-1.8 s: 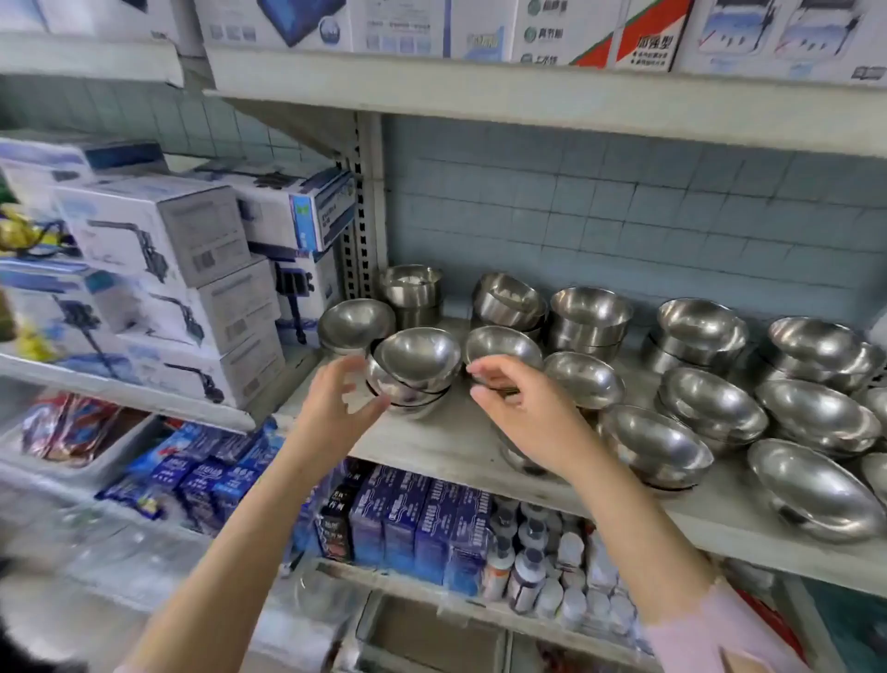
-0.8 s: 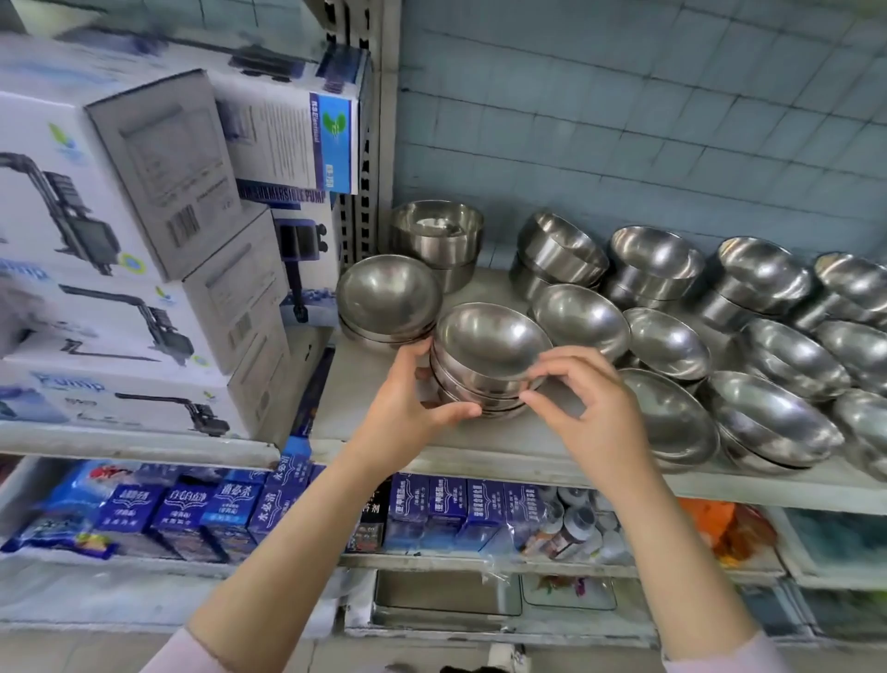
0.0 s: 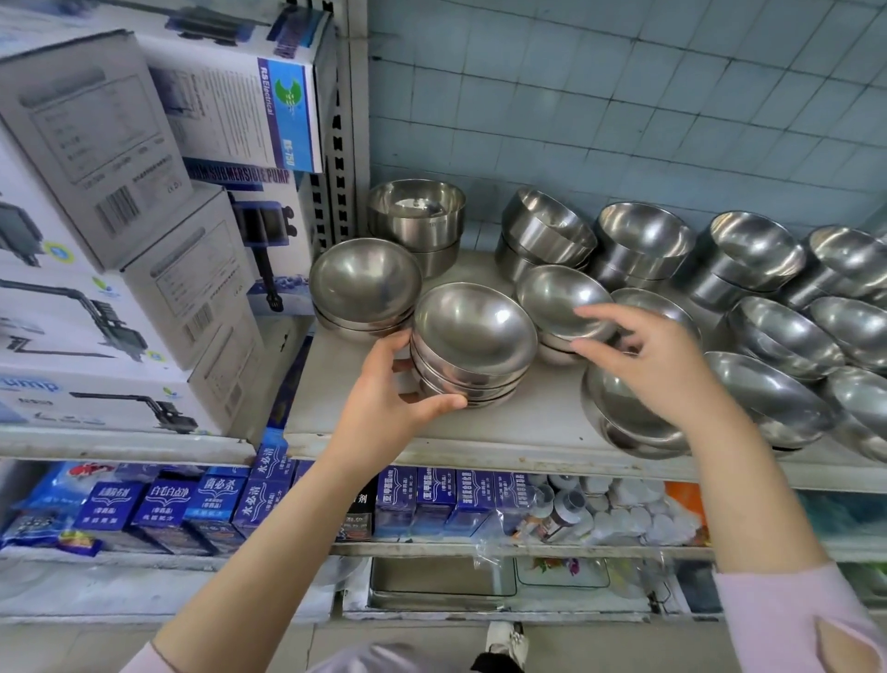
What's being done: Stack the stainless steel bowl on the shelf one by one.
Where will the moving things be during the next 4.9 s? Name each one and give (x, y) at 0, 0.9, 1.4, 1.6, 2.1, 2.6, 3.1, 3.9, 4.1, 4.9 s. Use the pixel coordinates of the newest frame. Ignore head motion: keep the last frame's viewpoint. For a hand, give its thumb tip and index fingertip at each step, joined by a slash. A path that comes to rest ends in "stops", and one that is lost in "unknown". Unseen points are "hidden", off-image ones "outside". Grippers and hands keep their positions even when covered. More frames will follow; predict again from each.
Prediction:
stack of three steel bowls: (473, 347) (470, 354) (462, 375) (462, 378) (467, 379) stops
stainless steel bowl: (564, 303) (515, 279) (481, 310) (479, 313) (480, 314) (476, 315) (475, 317) (468, 355) stops
stainless steel bowl: (557, 348) (557, 348) (557, 348) (557, 348) (557, 348) (567, 319) (574, 328) (486, 297) stops
right hand: (571, 342)/(571, 305) (538, 329)/(537, 315) (498, 368)/(494, 353) (497, 371)/(494, 355) (572, 342)/(566, 312) (562, 364)/(559, 352) (583, 330)/(585, 326) (513, 339)/(518, 338) (512, 351)/(519, 343) (515, 357)/(523, 340)

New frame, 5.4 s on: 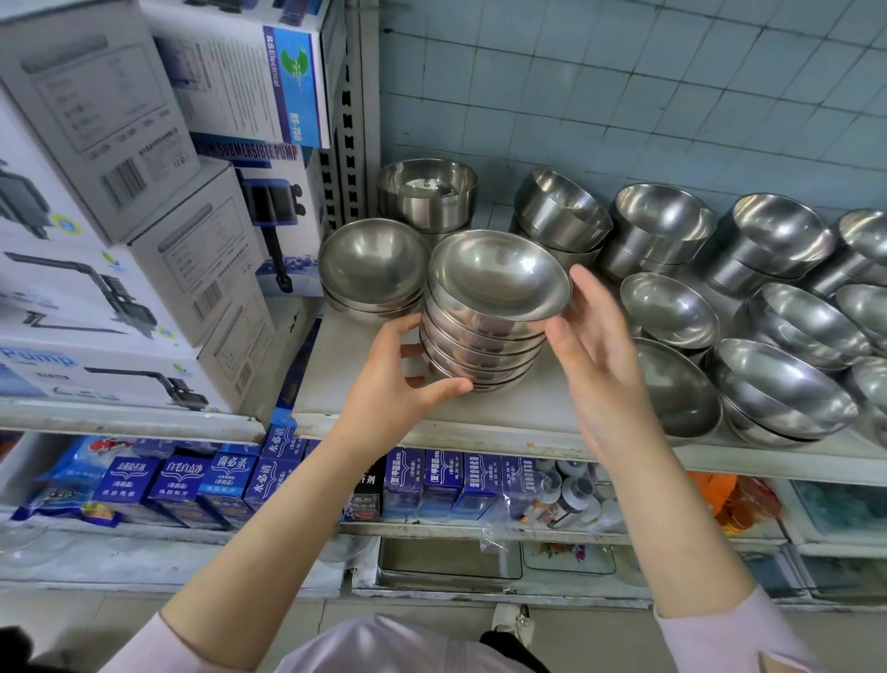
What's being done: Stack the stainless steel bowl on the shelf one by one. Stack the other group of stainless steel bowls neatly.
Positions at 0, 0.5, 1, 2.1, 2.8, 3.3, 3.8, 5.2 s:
stack of three steel bowls: (478, 365) (476, 365) (479, 371) (532, 330) (548, 326) stops
stainless steel bowl: (481, 341) (481, 341) (484, 344) (540, 306) (548, 304) stops
stainless steel bowl: (498, 283) (495, 281) (501, 283) (556, 253) (548, 255) stops
pair of nested steel bowls: (373, 268) (373, 268) (373, 268) (373, 268) (375, 265) (399, 317) (392, 355) (410, 366)
stainless steel bowl: (678, 391) (678, 391) (678, 391) (678, 391) (646, 396) (568, 376) (408, 292) (405, 312)
left hand: (474, 383)/(422, 316) (472, 390)/(427, 318) (471, 390)/(430, 317) (528, 356)/(475, 304) (401, 311)/(329, 260) (392, 371)/(356, 297) (400, 379)/(358, 304) (379, 400)/(340, 350)
right hand: (542, 326)/(565, 268) (560, 313)/(536, 288) (561, 320)/(545, 291) (643, 319)/(628, 291) (608, 444)/(628, 414) (574, 435)/(579, 380) (441, 348)/(437, 324) (491, 368)/(489, 339)

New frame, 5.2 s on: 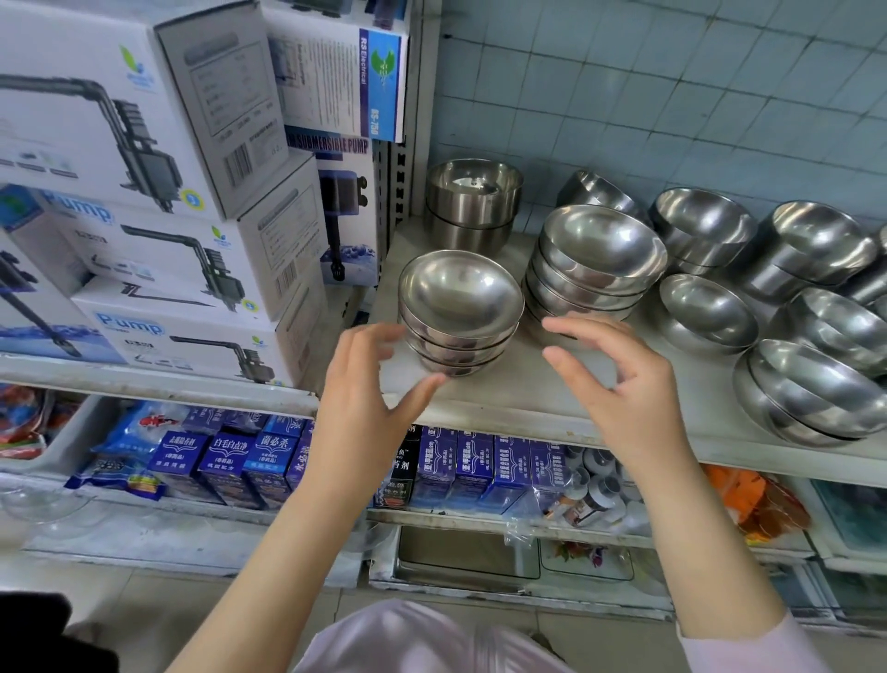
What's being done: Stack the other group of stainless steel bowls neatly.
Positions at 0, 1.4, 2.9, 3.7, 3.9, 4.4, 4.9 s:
stainless steel bowl: (460, 298) (460, 298) (464, 282) (452, 326) (452, 332) (447, 326) (451, 324)
pair of nested steel bowls: (814, 393) (841, 391) (670, 248) (478, 256) (473, 263) (461, 263) (459, 264)
stainless steel bowl: (707, 314) (719, 315) (810, 393) stops
left hand: (442, 376)/(402, 331) (725, 353)/(682, 296) (476, 318)/(402, 242) (460, 364)/(413, 288) (457, 373)/(413, 288) (453, 368)/(416, 297) (461, 388)/(425, 348)
right hand: (548, 351)/(545, 324) (866, 424)/outside (675, 327)/(751, 225) (473, 301)/(552, 210) (466, 307)/(541, 226) (456, 299)/(525, 222) (603, 377)/(614, 323)

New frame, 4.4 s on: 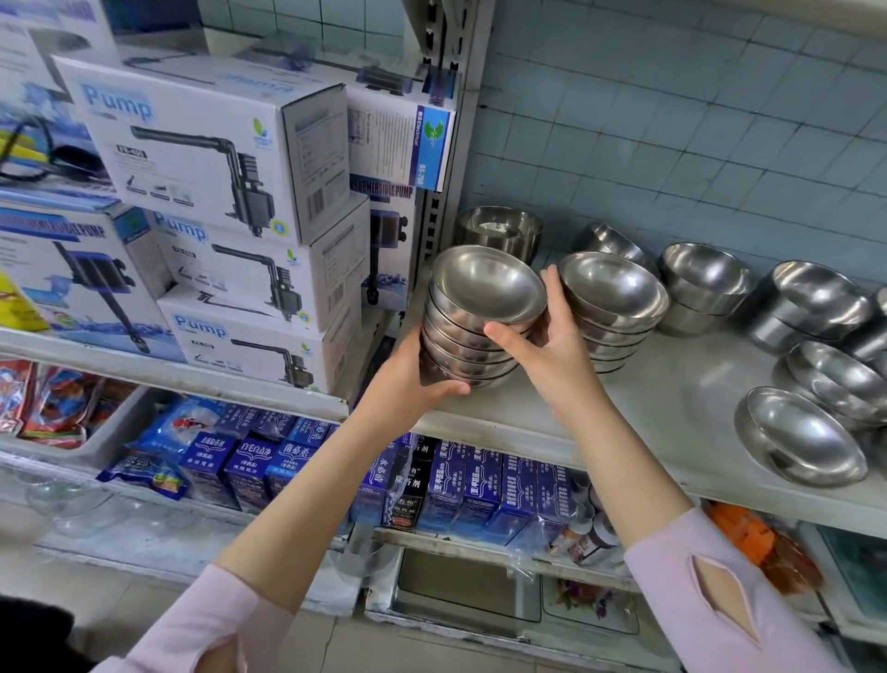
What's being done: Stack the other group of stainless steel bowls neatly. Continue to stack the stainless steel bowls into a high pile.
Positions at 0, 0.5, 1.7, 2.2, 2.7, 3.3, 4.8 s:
stainless steel bowl: (802, 436) (802, 436) (750, 384) (760, 383) (734, 382) (707, 409) (718, 416)
stainless steel bowl: (838, 379) (838, 379) (838, 379) (818, 375) (817, 343) (723, 373) (688, 404)
stainless steel bowl: (811, 397) (811, 397) (811, 397) (811, 397) (811, 397) (811, 397) (749, 357)
left hand: (472, 387)/(442, 322) (479, 402)/(450, 364) (756, 430)/(688, 360) (770, 429)/(689, 361) (723, 432)/(685, 365) (727, 435)/(674, 375) (730, 432)/(669, 373)
right hand: (480, 323)/(542, 264) (605, 398)/(617, 353) (865, 396)/outside (844, 404)/(874, 346) (863, 383)/(858, 313) (765, 417)/(744, 337) (745, 387)/(748, 314)

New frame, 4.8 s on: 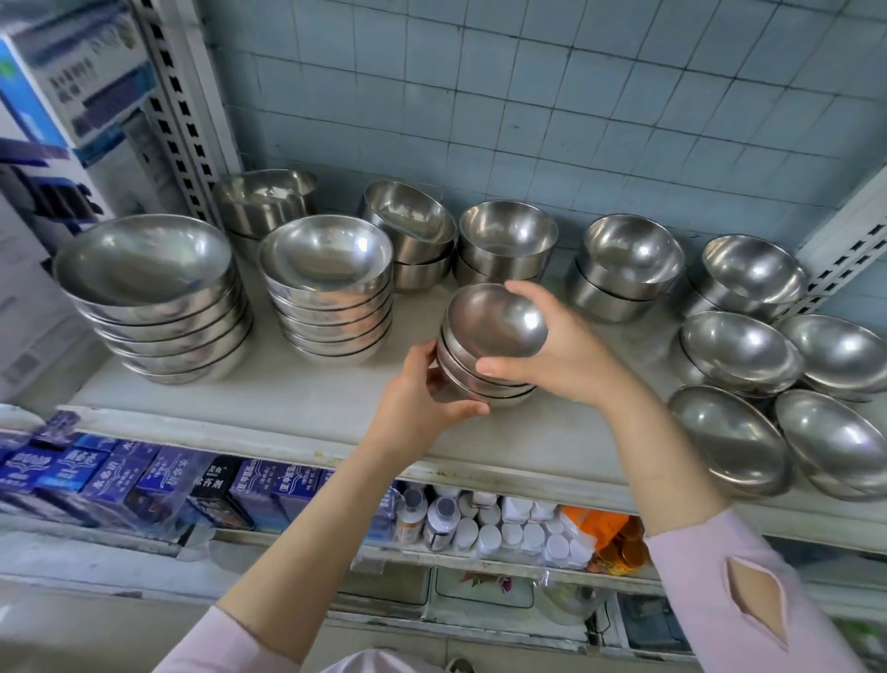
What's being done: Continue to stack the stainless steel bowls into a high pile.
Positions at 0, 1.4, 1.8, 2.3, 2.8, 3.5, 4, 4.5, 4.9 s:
stainless steel bowl: (478, 395) (494, 401) (495, 403) (493, 407) (503, 408) (525, 397) (531, 396) (533, 400) (497, 398)
stainless steel bowl: (480, 382) (499, 389) (500, 391) (496, 395) (508, 396) (531, 387) (535, 387) (535, 390) (500, 387)
stainless steel bowl: (495, 327) (519, 345) (519, 346) (493, 379) (511, 385) (544, 376) (544, 376) (541, 380) (503, 375)
stainless steel bowl: (730, 440) (695, 426) (630, 328) (517, 331) (530, 332) (559, 322) (544, 345) (542, 368) (508, 360)
stainless steel bowl: (740, 350) (740, 350) (740, 350) (740, 350) (740, 350) (734, 348) (637, 290) (590, 312) (530, 306)
left hand: (489, 413)/(446, 349) (501, 422)/(460, 353) (504, 423)/(461, 353) (507, 424)/(463, 355) (511, 423)/(462, 356) (554, 411)/(492, 357) (563, 414)/(496, 362) (560, 412)/(495, 359) (507, 406)/(446, 351)
right hand: (477, 363)/(505, 277) (651, 440)/(764, 408) (608, 365)/(702, 305) (494, 365)/(567, 301) (600, 354)/(659, 305) (707, 373)/(774, 325) (632, 343)/(666, 255) (581, 369)/(616, 269) (532, 370)/(565, 254)

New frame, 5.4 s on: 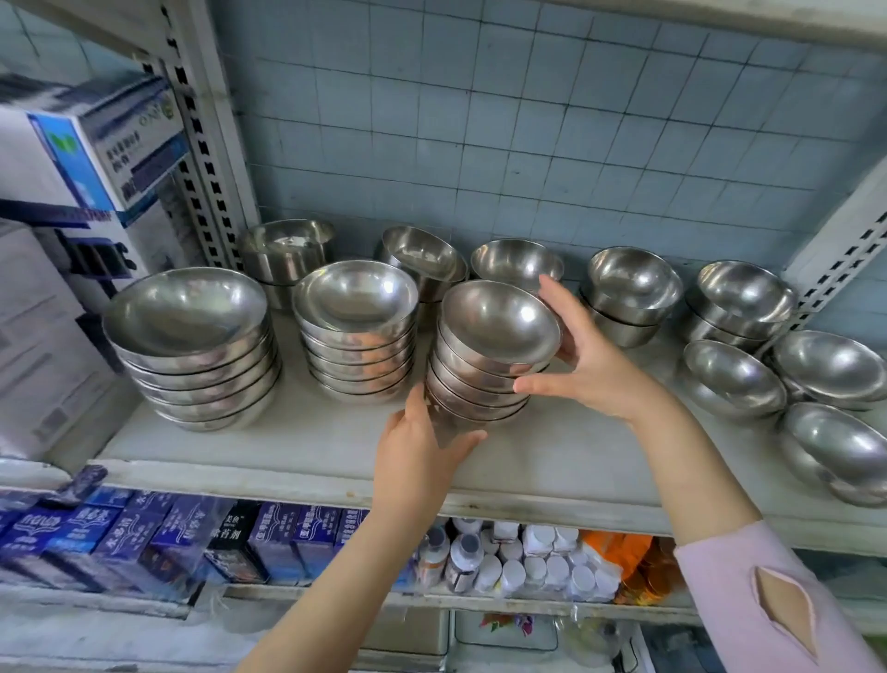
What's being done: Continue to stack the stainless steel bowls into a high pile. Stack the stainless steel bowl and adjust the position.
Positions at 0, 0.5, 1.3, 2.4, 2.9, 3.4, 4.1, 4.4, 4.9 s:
stainless steel bowl: (732, 379) (732, 379) (727, 377) (759, 457) (757, 461) (747, 459) (699, 457) (706, 459) (716, 448)
stainless steel bowl: (837, 452) (837, 452) (805, 455) (695, 409) (687, 409) (685, 409) (671, 441) (678, 442) (677, 437)
stainless steel bowl: (832, 368) (832, 368) (832, 368) (832, 368) (832, 368) (861, 363) (720, 396) (716, 394) (695, 388)
left hand: (484, 428)/(421, 379) (616, 473)/(587, 415) (727, 412)/(676, 357) (744, 453)/(663, 376) (739, 453)/(659, 382) (733, 466)/(651, 378) (708, 470)/(656, 396) (707, 468)/(653, 394) (725, 459)/(644, 392)
right hand: (510, 392)/(532, 282) (732, 426)/(785, 380) (840, 513)/outside (809, 441)/(832, 369) (824, 399)/outside (860, 395)/outside (750, 441)/(777, 367) (757, 443)/(777, 363) (799, 401)/(879, 367)

